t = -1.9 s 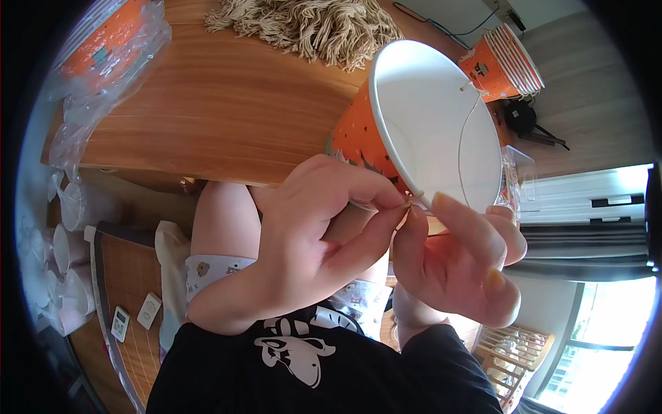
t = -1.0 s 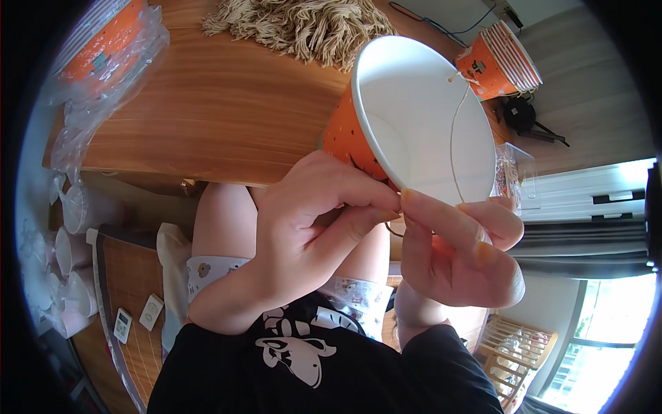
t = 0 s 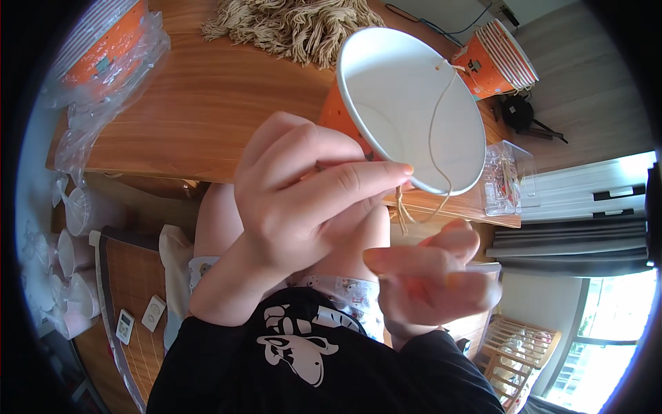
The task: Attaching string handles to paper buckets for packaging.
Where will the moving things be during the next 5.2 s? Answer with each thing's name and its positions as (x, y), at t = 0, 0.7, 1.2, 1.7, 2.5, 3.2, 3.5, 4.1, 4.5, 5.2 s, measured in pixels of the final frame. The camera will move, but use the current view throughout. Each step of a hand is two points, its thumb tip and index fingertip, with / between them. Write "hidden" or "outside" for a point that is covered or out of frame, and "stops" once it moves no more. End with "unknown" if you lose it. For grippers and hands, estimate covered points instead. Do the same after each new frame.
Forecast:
orange paper bucket: (401, 112) (402, 118) (400, 116) (395, 118) (394, 116) (395, 147) (400, 150) (556, 37) (507, 45) (503, 51)
beige string handle: (432, 157) (415, 158) (412, 153) (406, 153) (416, 154) (400, 233) (399, 235) hidden hidden hidden
left hand: (384, 186)/(401, 169) (394, 200)/(419, 192) (402, 211)/(408, 199) (394, 207)/(415, 204) (380, 203)/(396, 212) (328, 188)/(343, 195) (257, 180)/(270, 174) unknown
right hand: (365, 251)/(429, 274) (376, 230)/(409, 225) (397, 241)/(449, 264) (418, 221)/(448, 242) (411, 243)/(434, 267) (430, 209)/(439, 194) (452, 221)/(493, 174) (563, 73)/(571, 76) (503, 49)/(505, 37) (355, 28)/(358, 23)

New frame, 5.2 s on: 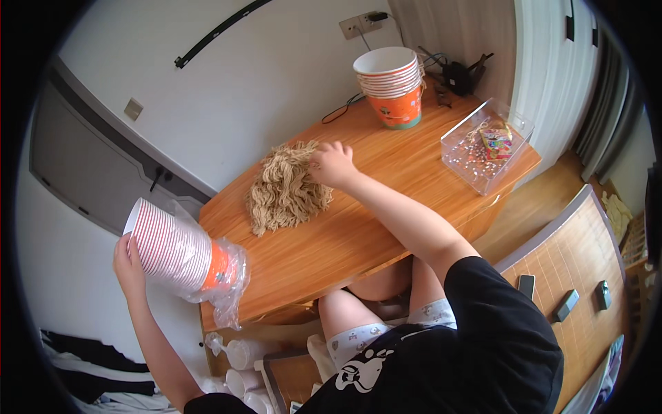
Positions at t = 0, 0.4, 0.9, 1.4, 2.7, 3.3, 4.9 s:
orange paper bucket: (136, 228) (139, 214) (119, 215) (87, 238) (308, 252) (298, 237) (298, 237)
beige string handle: hidden hidden hidden hidden (335, 170) (362, 334) (344, 304)
left hand: (130, 239)/(128, 232) (137, 223)/(141, 225) (115, 222)/(118, 226) (92, 298)/(87, 295) (309, 292)/(302, 291) (371, 352)/(358, 288) (338, 306)/(347, 314)
right hand: (314, 171)/(314, 164) (319, 185)/(321, 180) (305, 184)/(302, 180) (314, 178)/(312, 178) (335, 156)/(336, 164) (378, 327)/(364, 325) (351, 309)/(343, 296)

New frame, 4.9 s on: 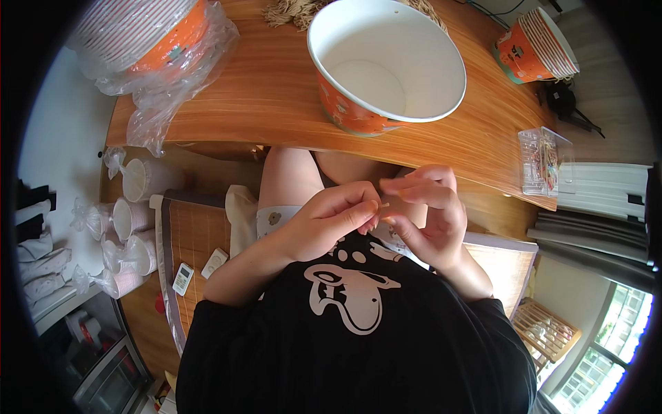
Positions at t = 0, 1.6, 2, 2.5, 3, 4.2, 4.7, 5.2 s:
orange paper bucket: (383, 68) (392, 77) (395, 79) (395, 82) (398, 83) (401, 88) stops
beige string handle: (384, 206) (383, 135) (384, 138) (386, 144) (384, 137) (386, 174) (380, 175) (382, 167)
left hand: (372, 203)/(374, 220) (369, 147)/(369, 136) (371, 150)/(371, 142) (377, 151)/(376, 145) (383, 149)/(374, 145) (370, 164)/(375, 163) (373, 177)/(374, 168) (375, 181)/(375, 168)
right hand: (385, 216)/(402, 198) (412, 136)/(408, 108) (417, 144)/(416, 115) (425, 147)/(422, 113) (406, 125)/(386, 105) (390, 196)/(411, 184) (368, 210)/(387, 206) (384, 193)/(415, 188)

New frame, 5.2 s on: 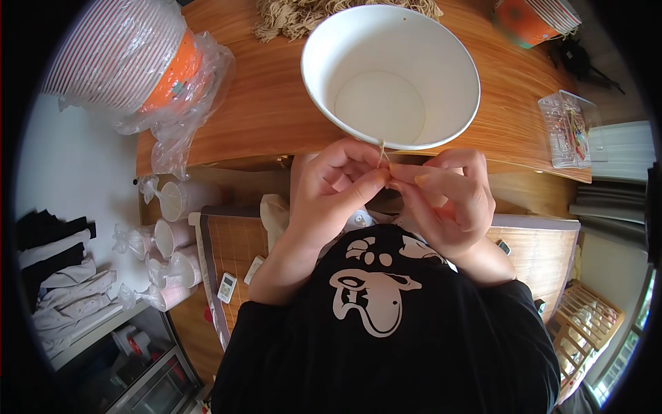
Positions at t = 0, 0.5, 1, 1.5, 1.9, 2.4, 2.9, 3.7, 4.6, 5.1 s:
beige string handle: (385, 160) (379, 156) (368, 164) (370, 159) (370, 168) (372, 162) (375, 160) (373, 165) (387, 162) (391, 183)
left hand: (380, 176)/(378, 163) (376, 170)/(370, 162) (367, 163)/(357, 167) (371, 164)/(358, 163) (360, 166)/(357, 168) (362, 164)/(359, 158) (372, 166)/(363, 164) (361, 170)/(360, 170) (372, 167)/(367, 164) (372, 153)/(383, 142)
right hand: (393, 186)/(418, 178) (395, 175)/(416, 171) (373, 155)/(375, 142) (381, 162)/(378, 144) (387, 164)/(369, 153) (388, 158)/(392, 154) (386, 160)/(395, 155) (387, 167)/(392, 167) (397, 158)/(412, 152) (400, 166)/(425, 168)

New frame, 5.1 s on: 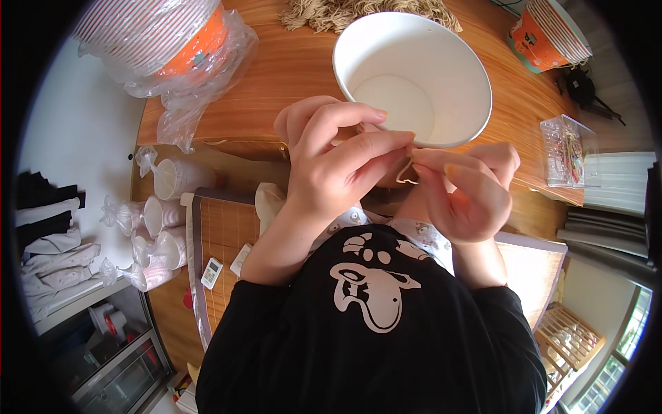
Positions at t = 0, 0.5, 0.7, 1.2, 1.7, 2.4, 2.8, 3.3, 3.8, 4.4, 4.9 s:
orange paper bucket: (410, 82) (397, 75) (399, 75) (402, 80) (404, 81) (401, 84) (401, 84) (401, 82) (394, 82) (405, 174) (507, 61)
beige string handle: (403, 174) (419, 158) (413, 165) (419, 175) (414, 182) (413, 167) (417, 173) (414, 181) (434, 190) (408, 147) (530, 93)
left hand: (385, 146)/(400, 135) (389, 140)/(401, 134) (392, 141)/(403, 136) (411, 158)/(415, 152) (405, 161)/(409, 154) (404, 165)/(408, 163) (401, 158)/(408, 162) (403, 157)/(405, 162) (376, 148)/(379, 151) (290, 121)/(280, 109) (445, 230)/(458, 227)
right hand: (413, 160)/(441, 160) (434, 171)/(478, 168) (422, 176)/(462, 166) (404, 186)/(438, 175) (409, 203)/(444, 189) (408, 177)/(428, 180) (406, 185)/(427, 188) (410, 190)/(440, 184) (478, 227)/(492, 214) (477, 195)/(479, 169) (506, 147)/(523, 155)

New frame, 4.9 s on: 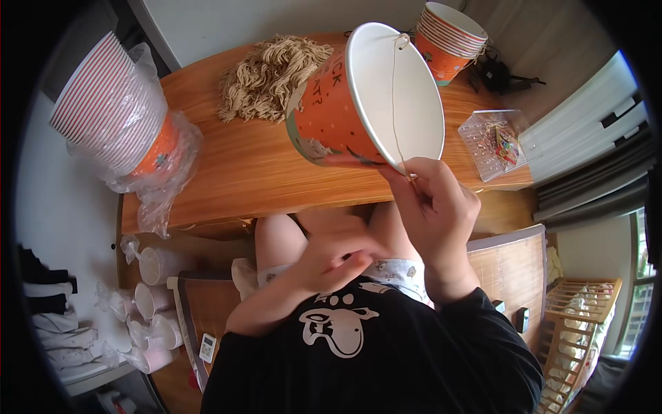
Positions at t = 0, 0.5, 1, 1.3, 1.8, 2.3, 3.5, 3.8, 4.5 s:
orange paper bucket: (367, 103) (342, 133) (346, 138) (328, 142) (328, 142) (328, 142) (328, 142) (328, 142) (342, 147)
beige string handle: (395, 119) (358, 140) (352, 153) (335, 160) (374, 169) (380, 166) (382, 150) (378, 147) (376, 148)
left hand: (366, 255)/(380, 250) (354, 200)/(370, 204) (311, 240)/(330, 244) (371, 220)/(392, 229) (320, 218)/(339, 222) (285, 207)/(300, 220) (351, 224)/(348, 227) (346, 225)/(342, 226) (339, 205)/(335, 208)
right hand: (389, 172)/(405, 172) (357, 192)/(372, 188) (352, 192)/(366, 189) (334, 212)/(344, 174) (388, 202)/(388, 180) (394, 207)/(387, 200) (361, 229)/(352, 226) (357, 224)/(361, 217) (363, 198)/(354, 170)

